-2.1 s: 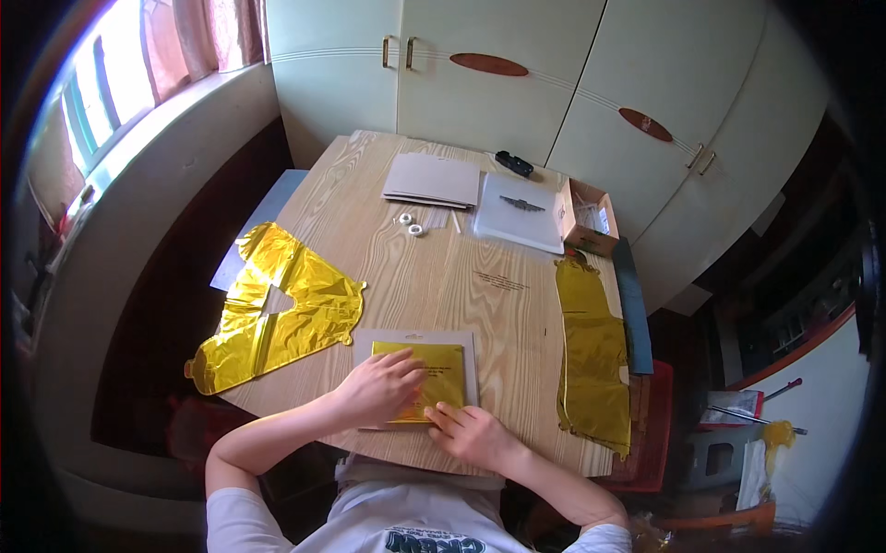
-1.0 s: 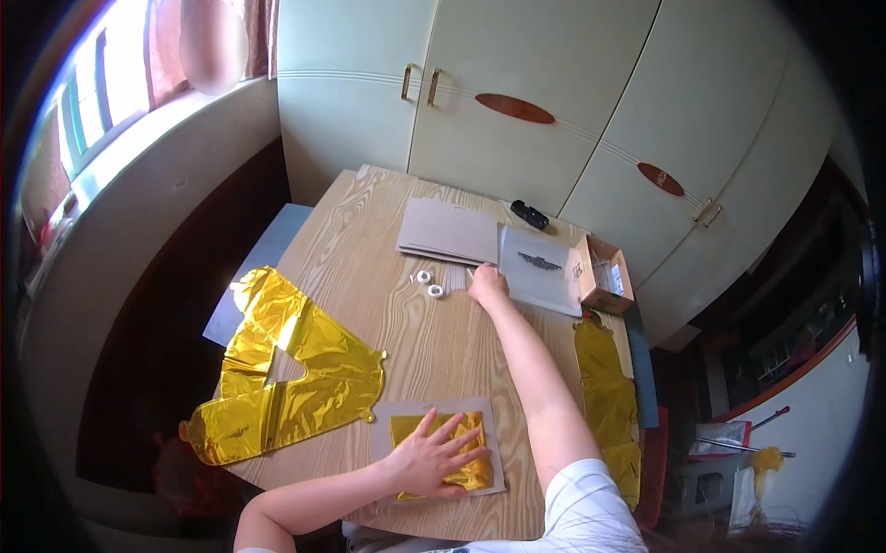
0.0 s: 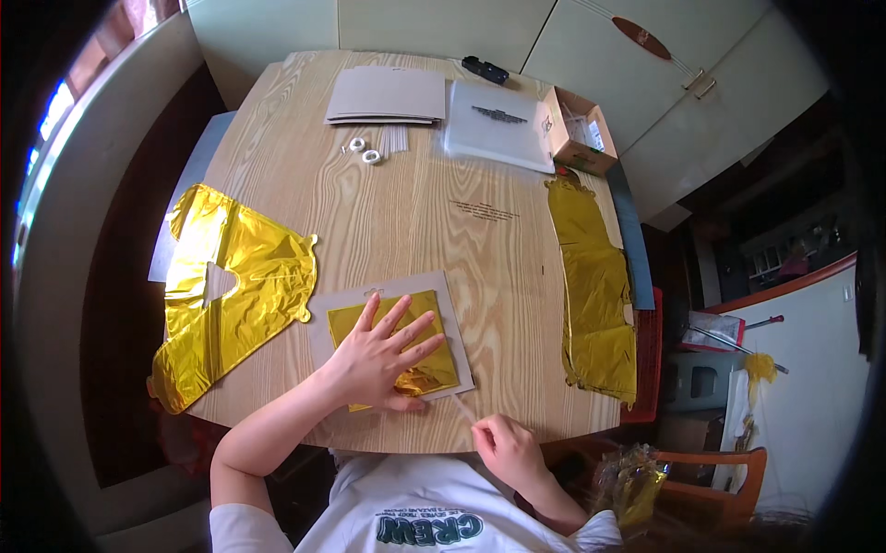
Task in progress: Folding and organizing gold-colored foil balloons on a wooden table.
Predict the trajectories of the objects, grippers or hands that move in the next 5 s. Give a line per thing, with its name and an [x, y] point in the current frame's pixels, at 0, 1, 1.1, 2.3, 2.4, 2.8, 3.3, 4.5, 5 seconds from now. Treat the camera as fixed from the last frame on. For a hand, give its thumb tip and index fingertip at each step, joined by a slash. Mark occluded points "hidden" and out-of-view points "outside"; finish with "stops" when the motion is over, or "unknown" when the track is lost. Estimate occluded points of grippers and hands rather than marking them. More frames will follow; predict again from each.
thin clear plastic straw: [464, 409] [457, 407] [457, 407] [455, 408] [454, 409] [473, 393] [466, 376] [460, 356] hidden
right hand: [476, 429]/[484, 430] [467, 430]/[475, 435] [468, 430]/[475, 435] [465, 431]/[472, 437] [464, 431]/[471, 438] [472, 419]/[477, 425] [463, 411]/[468, 398] [471, 390]/[462, 374] [490, 385]/[482, 370]

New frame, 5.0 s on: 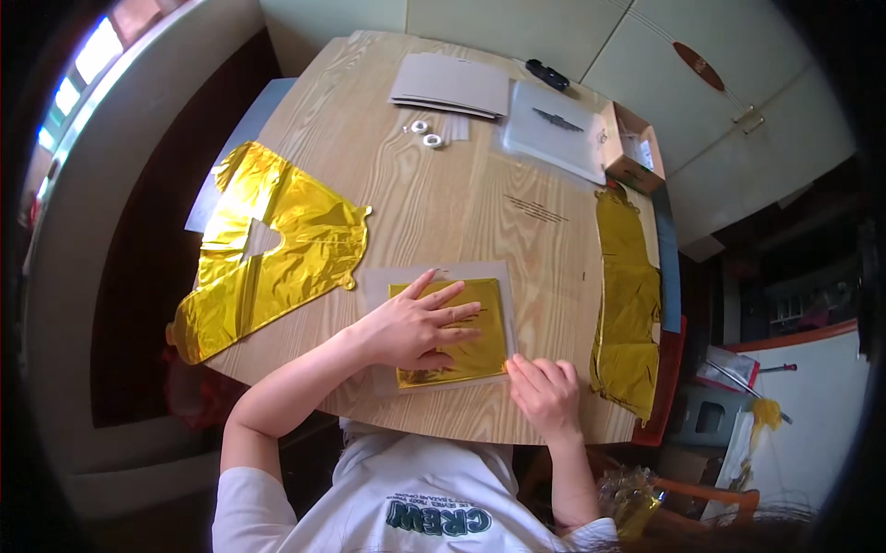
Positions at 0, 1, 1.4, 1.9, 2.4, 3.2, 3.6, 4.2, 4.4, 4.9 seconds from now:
clear packet with folded gold balloon and backing card: [443, 329] [447, 329] [448, 330] [449, 332] [449, 346] [448, 356] [445, 354] stops
left hand: [450, 361]/[475, 333] [455, 367]/[484, 335] [454, 365]/[483, 335] [453, 368]/[481, 337] [436, 386]/[465, 355] [372, 420]/[377, 416] [365, 411]/[370, 407] [363, 400]/[363, 401] [365, 397]/[364, 399] [365, 392]/[360, 400]
right hand: [518, 379]/[513, 363] [389, 423]/[397, 420] [388, 421]/[393, 413] [572, 422]/[573, 425] [527, 429]/[515, 415] [498, 443]/[511, 417] [496, 439]/[507, 422] [506, 413]/[512, 418] [505, 408]/[512, 419] [503, 404]/[511, 417]

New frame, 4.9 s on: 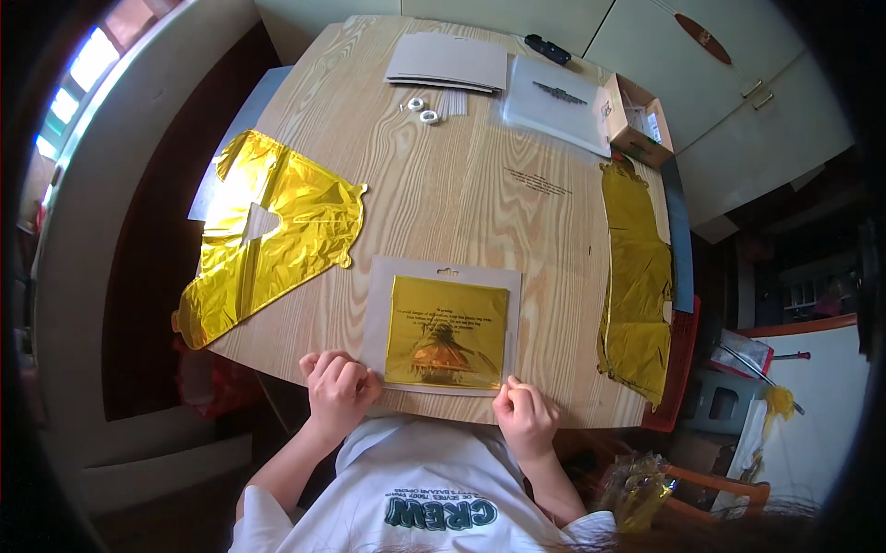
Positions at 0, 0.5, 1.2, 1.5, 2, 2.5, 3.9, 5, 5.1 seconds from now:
left hand: [365, 371]/[359, 379] [368, 369]/[362, 376] [449, 432]/[450, 389] [449, 434]/[441, 385] [427, 426]/[422, 380] [464, 429]/[465, 373] [479, 428]/[488, 366] [473, 428]/[476, 363] [466, 428]/[459, 359]
right hand: [507, 384]/[514, 398] [507, 384]/[515, 395] [477, 412]/[469, 393] [485, 410]/[472, 385] [514, 406]/[498, 381] [504, 384]/[513, 357] [510, 370]/[516, 364] [510, 391]/[502, 363] [511, 391]/[503, 362]

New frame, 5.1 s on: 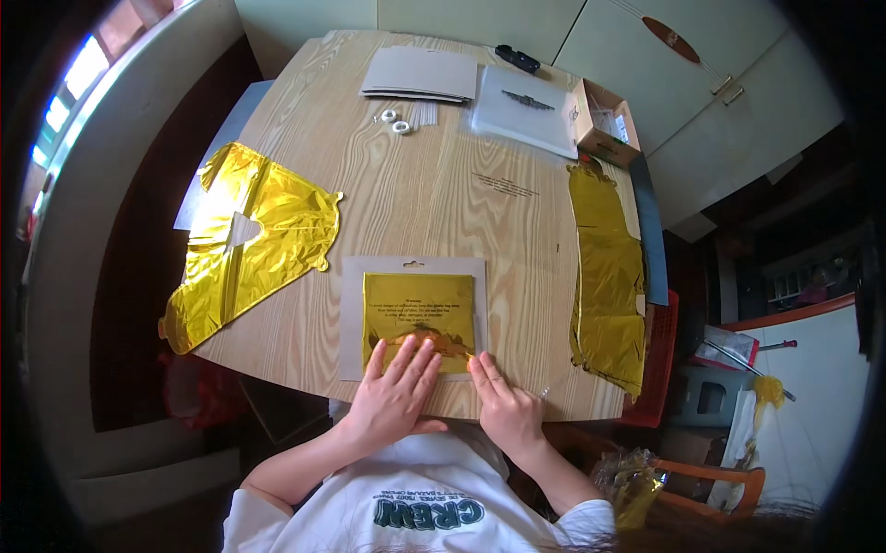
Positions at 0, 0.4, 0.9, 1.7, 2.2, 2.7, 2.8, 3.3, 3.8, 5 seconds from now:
clear packet with folded gold balloon and backing card: [415, 319] [417, 318] [414, 319] [414, 319] [414, 319] [414, 319] [414, 319] [414, 319] [414, 321] [445, 304]
clear adhesive backing strip: [548, 390] [496, 409] [416, 431] [360, 436] hidden hidden hidden hidden hidden hidden
left hand: [445, 424]/[435, 357] [381, 412]/[343, 348] [418, 448]/[418, 426] [359, 441]/[365, 444] [291, 412]/[290, 412] [284, 398]/[281, 402] [278, 401]/[274, 404] [280, 381]/[282, 356] [361, 308]/[366, 287] [381, 302]/[389, 288]
right hand: [487, 387]/[477, 358] [496, 392]/[484, 361] [436, 415]/[428, 415] [361, 416]/[350, 410] [420, 425]/[421, 409] [486, 387]/[491, 372] [480, 386]/[488, 369] [467, 361]/[493, 327] [467, 366]/[495, 332] [504, 334]/[516, 304]

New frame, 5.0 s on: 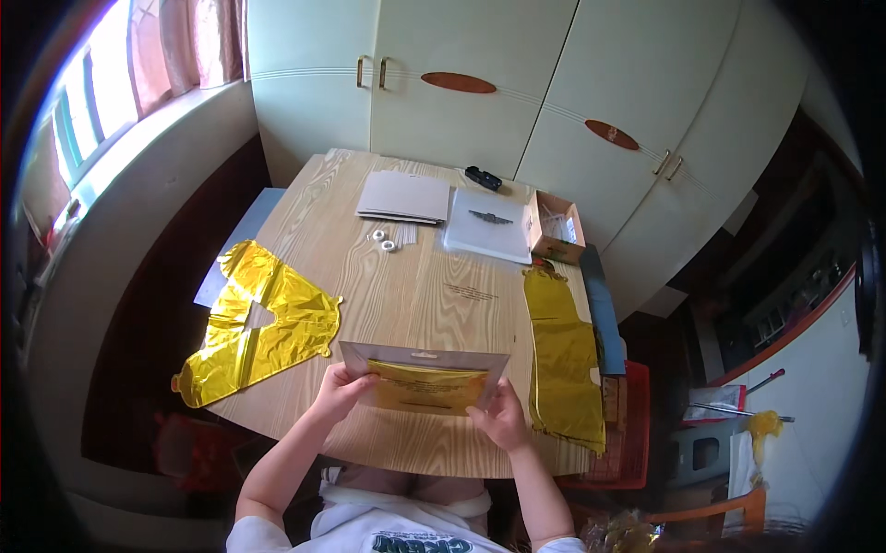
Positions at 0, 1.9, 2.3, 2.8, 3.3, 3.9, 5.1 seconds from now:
clear packet with folded gold balloon and backing card: [422, 380] [423, 404] [442, 401] [554, 440] [666, 404] hidden hidden
left hand: [373, 380]/[380, 370] [402, 387]/[371, 350] [375, 375]/[377, 359] [502, 477]/[524, 472] [559, 524]/[595, 512] [466, 519]/[555, 518] [172, 522]/outside
right hand: [470, 403]/[478, 379] [434, 435]/[456, 381] [442, 430]/[482, 380] [570, 478]/[639, 432] [680, 417]/[695, 402] [581, 447]/[579, 444] [498, 370]/[448, 386]

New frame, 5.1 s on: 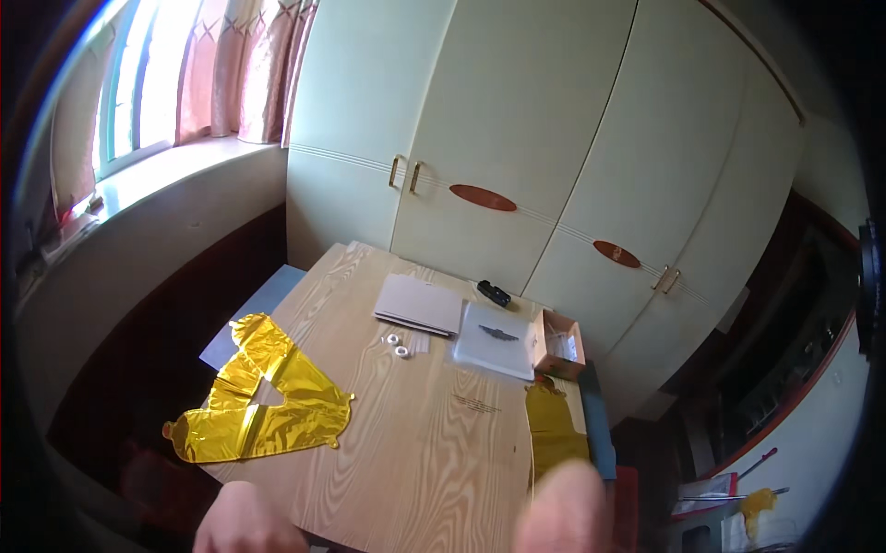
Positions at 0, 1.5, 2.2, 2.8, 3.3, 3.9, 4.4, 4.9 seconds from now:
left hand: outside [318, 461]/[314, 441] [311, 451]/[313, 441] [302, 442]/[306, 428] [355, 468]/[366, 456] [384, 487]/[395, 478] [431, 543]/[446, 532] [498, 551]/outside
right hand: [514, 482]/[471, 494] [445, 308]/[445, 306] [428, 340]/[429, 329] outside outside outside outside outside

